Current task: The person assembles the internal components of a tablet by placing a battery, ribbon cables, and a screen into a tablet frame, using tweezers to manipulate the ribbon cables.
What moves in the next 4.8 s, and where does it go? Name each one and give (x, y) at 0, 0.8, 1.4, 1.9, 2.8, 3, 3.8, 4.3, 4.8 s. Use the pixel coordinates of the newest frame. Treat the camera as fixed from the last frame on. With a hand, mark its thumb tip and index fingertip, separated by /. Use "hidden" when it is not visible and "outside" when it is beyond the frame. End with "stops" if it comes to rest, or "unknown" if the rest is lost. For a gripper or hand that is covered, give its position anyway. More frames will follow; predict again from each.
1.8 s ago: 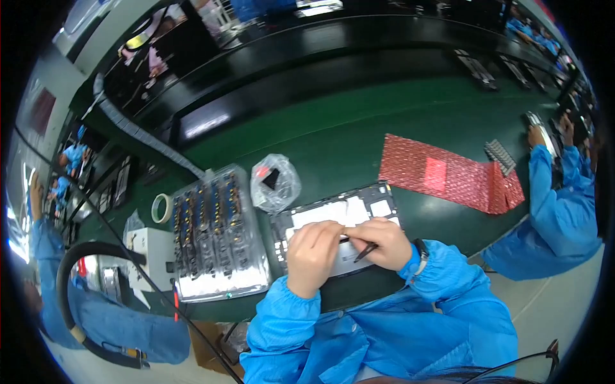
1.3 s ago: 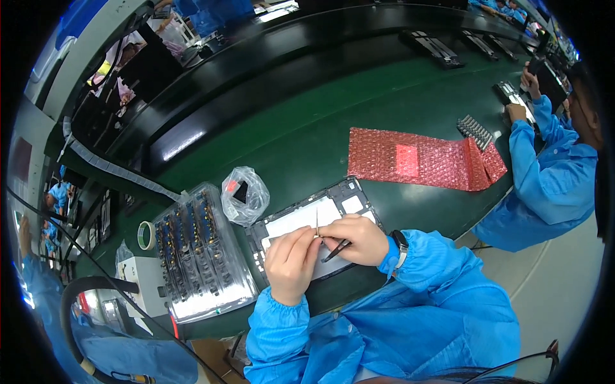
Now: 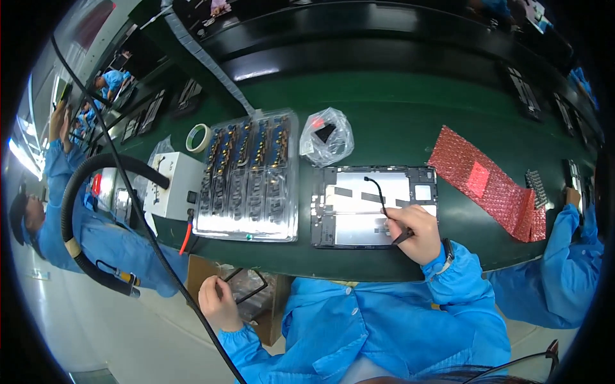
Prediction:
open tablet frame with screen: (374, 206) (374, 206) (374, 206) (374, 206) (374, 206) (374, 206) (374, 206) (374, 206) (386, 201)
black tweezers: (402, 237) (413, 226) (418, 226) (424, 222) (431, 239) (444, 238) (455, 221) (456, 219) (485, 189)
thin black ribbon cable: (380, 195) (386, 196) (396, 211) (393, 215) (401, 220) (412, 227) (412, 225) (416, 227) (456, 216)
left hand: (218, 282)/(214, 278) (302, 261)/(306, 244) (380, 204)/(385, 193) (390, 217)/(389, 206) (387, 218)/(391, 211) (324, 244)/(326, 239) (249, 237)/(247, 232) (258, 247)/(257, 240) (375, 178)/(372, 155)
right hand: (391, 224)/(386, 212) (391, 227)/(389, 211) (398, 225)/(393, 209) (398, 223)/(396, 211) (403, 227)/(404, 221) (414, 227)/(416, 225) (423, 212)/(425, 207) (427, 212)/(428, 209) (473, 187)/(475, 190)

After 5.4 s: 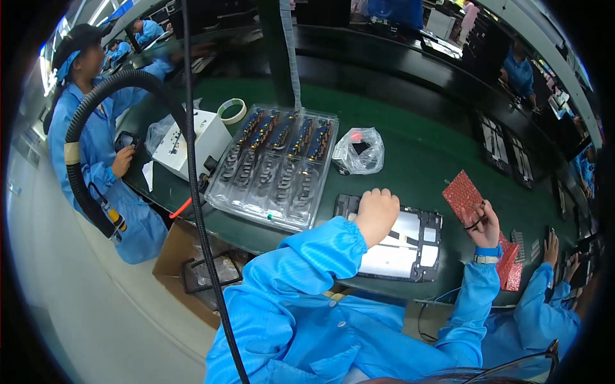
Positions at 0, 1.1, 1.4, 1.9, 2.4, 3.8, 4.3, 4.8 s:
open tablet frame with screen: (389, 239) (377, 250) (378, 250) (386, 247) (384, 248) (387, 247) (387, 246) (376, 241)
black tweezers: (475, 223) (395, 246) (395, 246) (445, 238) (450, 236) (437, 224) (432, 232) (395, 231)
thin black ribbon cable: hidden (393, 215) (406, 221) (426, 230) (428, 229) (416, 225) (407, 221) (377, 209)
left hand: (384, 210)/(385, 205) (384, 226)/(397, 184) (382, 226)/(402, 189) (371, 227)/(398, 208) (368, 229)/(390, 219) (390, 235)/(395, 231) (368, 296)/(388, 287) (363, 287)/(378, 283)
right hand: (483, 203)/(483, 206) (400, 229)/(398, 220) (399, 232)/(398, 220) (440, 239)/(440, 227) (437, 236)/(442, 227) (431, 226)/(436, 219) (427, 223)/(424, 213) (404, 224)/(399, 208)

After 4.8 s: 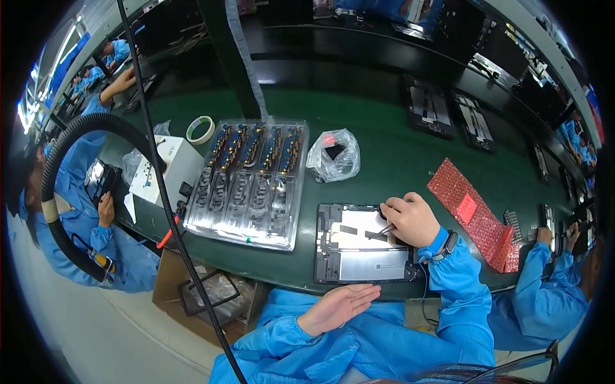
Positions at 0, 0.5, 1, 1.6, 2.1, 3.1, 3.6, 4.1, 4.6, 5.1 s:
open tablet frame with screen: (366, 243) (374, 245) (470, 225) (462, 239) (373, 242) (435, 141) (288, 66) (257, 77) (254, 72) (254, 72)
open tablet frame with screen: (474, 122) (474, 122) (474, 122) (474, 122) (474, 122) (474, 122) (474, 122) (474, 122) (474, 122) (413, 93)
black tweezers: (384, 230) (386, 234) hidden hidden (371, 223) hidden hidden hidden hidden hidden
left hand: (358, 291)/(374, 284) (369, 274)/(374, 261) (417, 255)/(443, 220) (412, 264)/(437, 242) (367, 269)/(369, 254) (385, 300)/(405, 279) (401, 297)/(419, 288) (389, 302)/(409, 289) (394, 319)/(412, 297) (400, 324)/(415, 297)
right hand: (392, 222)/(385, 207) (393, 228)/(388, 212) (451, 178)/(460, 148) (440, 188)/(432, 137) (384, 229)/(378, 204) (486, 187)/(481, 182) (325, 71)/(330, 74) (293, 84)/(296, 84) (442, 132)/(459, 136) (428, 131)/(445, 123)

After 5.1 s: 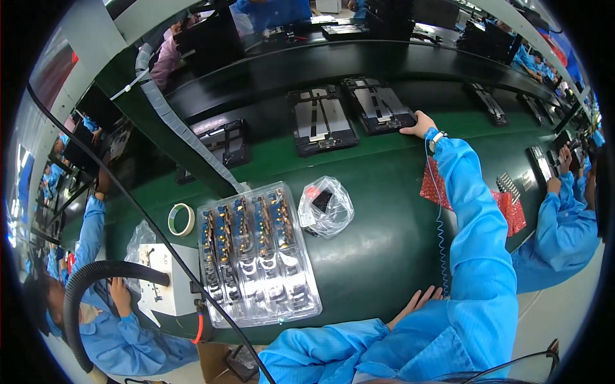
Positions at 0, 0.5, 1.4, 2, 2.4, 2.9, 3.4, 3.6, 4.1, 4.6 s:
open tablet frame with screen: (379, 105) (374, 97) (398, 246) (369, 264) (396, 253) (387, 261) stops
black tweezers: hidden hidden hidden (436, 259) (493, 248) (333, 187) (339, 190) (337, 193) (379, 182) (461, 278)
small black flex component: hidden hidden hidden hidden hidden hidden hidden hidden (346, 191) (414, 262)
left hand: (437, 326)/(443, 297) (432, 321)/(440, 297) (386, 346)/(391, 342) (352, 319)/(328, 305) (375, 296)/(361, 275) (363, 230)/(338, 216) (364, 235)/(344, 219) (363, 235)/(342, 219) (359, 237)/(327, 212) (365, 230)/(389, 172)
right hand: (401, 131)/(414, 115) (403, 102)/(408, 109) (383, 302)/(382, 289) (435, 265)/(437, 246) (471, 245)/(465, 237) (325, 202)/(321, 198) (330, 203)/(324, 195) (329, 206)/(323, 199) (360, 198)/(352, 188) (427, 281)/(430, 264)

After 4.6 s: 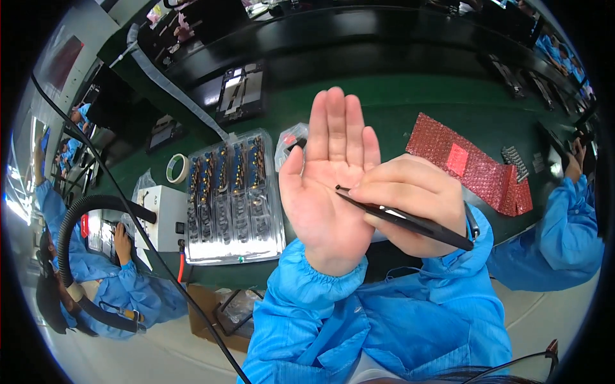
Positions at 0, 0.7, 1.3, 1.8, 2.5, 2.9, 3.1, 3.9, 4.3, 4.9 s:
black tweezers: (408, 221) (414, 209) (238, 294) (268, 283) (331, 255) (395, 179) (397, 181) (403, 200) (406, 194) (409, 186)
small black flex component: (343, 188) (343, 197) hidden hidden hidden (371, 192) (371, 198) (369, 204) (369, 204) (397, 189)
left hand: (292, 149)/(316, 93) (290, 162)/(314, 101) (198, 306)/(190, 290) (171, 323)/(166, 309) (281, 276)/(258, 249) (369, 196)/(370, 183) (364, 197)/(365, 189) (358, 207)/(362, 196) (358, 207)/(363, 199) (321, 196)/(337, 183)
right hand: (365, 217)/(361, 192) (370, 219)/(363, 192) (227, 312)/(218, 308) (168, 315)/(169, 317) (316, 269)/(300, 256) (396, 179)/(380, 176) (400, 182)/(384, 176) (392, 210)/(380, 193) unknown

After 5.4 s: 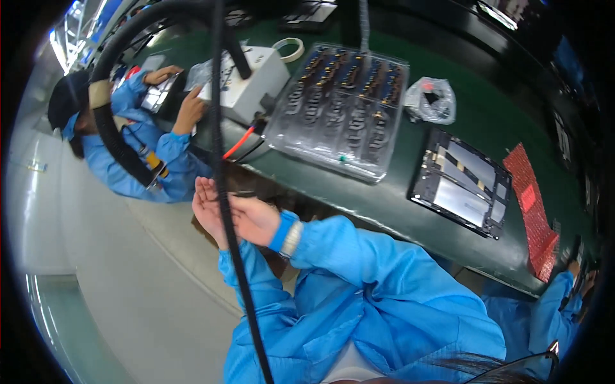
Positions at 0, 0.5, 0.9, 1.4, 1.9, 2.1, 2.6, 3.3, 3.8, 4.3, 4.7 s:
open tablet frame with screen: (461, 184) (461, 184) (457, 185) (447, 202) (448, 202) (446, 202) (448, 201) (449, 199) (455, 192) stops
black tweezers: (434, 190) (329, 198) (534, 165) (498, 174) (494, 176) (499, 176) (494, 178) (496, 179) (521, 176) (527, 181) (522, 187)
small black flex component: (503, 168) (508, 156) (511, 147) (470, 165) (471, 166) (473, 165) (471, 164) (471, 164) hidden hidden hidden
left hand: (195, 195)/(199, 179) (243, 190)/(252, 169) (472, 160)/(468, 145) (463, 171)/(464, 158) (463, 171)/(469, 162) (461, 169)/(469, 157) (461, 170)/(469, 151) (462, 169)/(468, 152) (461, 160)/(467, 146) (352, 61)/(354, 50) (344, 56)/(346, 50)
right hand: (229, 194)/(216, 196) (320, 201)/(301, 195) (521, 159)/(517, 149) (482, 172)/(479, 164) (479, 174)/(478, 165) (483, 175)/(480, 166) (481, 176)/(479, 166) (482, 177)/(480, 167) (507, 171)/(507, 157) (514, 175)/(512, 172) (509, 180)/(508, 176)

